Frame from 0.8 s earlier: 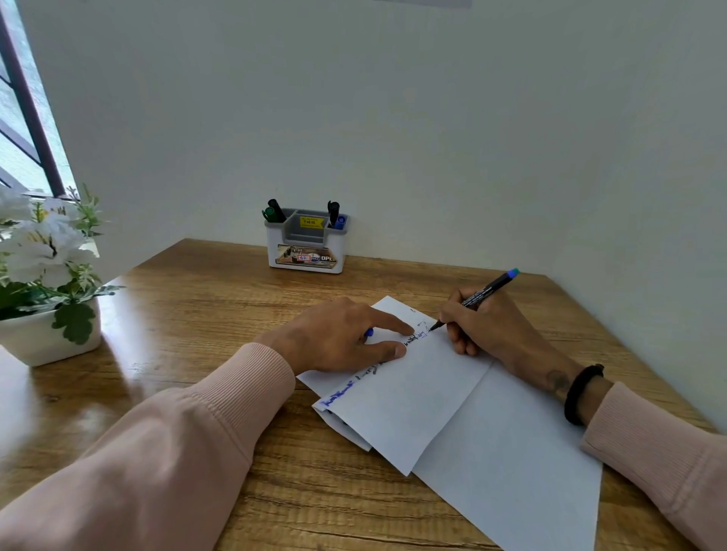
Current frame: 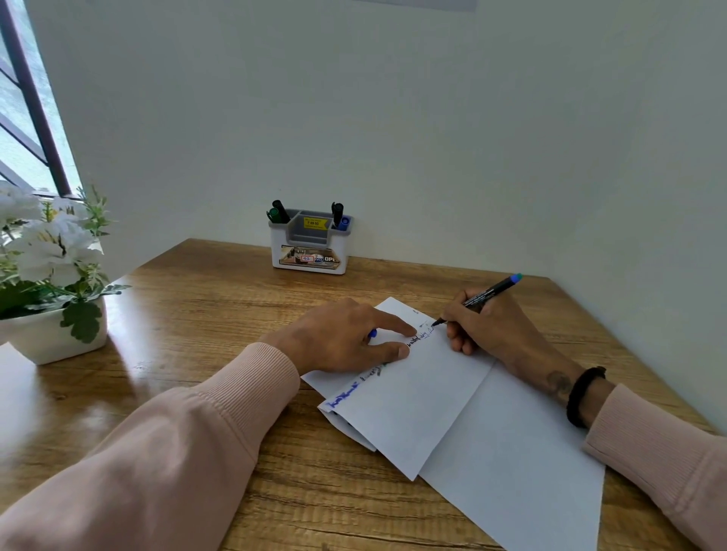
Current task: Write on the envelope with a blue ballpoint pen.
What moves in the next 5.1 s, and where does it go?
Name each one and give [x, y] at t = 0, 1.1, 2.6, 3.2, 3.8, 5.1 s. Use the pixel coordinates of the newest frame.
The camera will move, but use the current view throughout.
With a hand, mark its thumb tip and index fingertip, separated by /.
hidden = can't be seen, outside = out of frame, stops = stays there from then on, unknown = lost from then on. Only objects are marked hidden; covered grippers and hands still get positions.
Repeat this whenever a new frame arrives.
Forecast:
black and blue pen: [477, 301] [431, 337] [430, 319] [407, 279] [349, 238] [345, 212]
blue pen cap: [373, 334] [366, 293] [396, 287] [369, 263] hidden [345, 202]
left hand: [408, 343]/[416, 322] [362, 278]/[378, 266] [379, 268]/[407, 269] [353, 245]/[358, 247] [331, 217]/[322, 212] [302, 243]/[304, 262]
right hand: [445, 313]/[453, 322] [407, 325]/[387, 302] [425, 310]/[414, 310] [426, 288]/[431, 283] [343, 244]/[334, 205] [403, 205]/[392, 181]

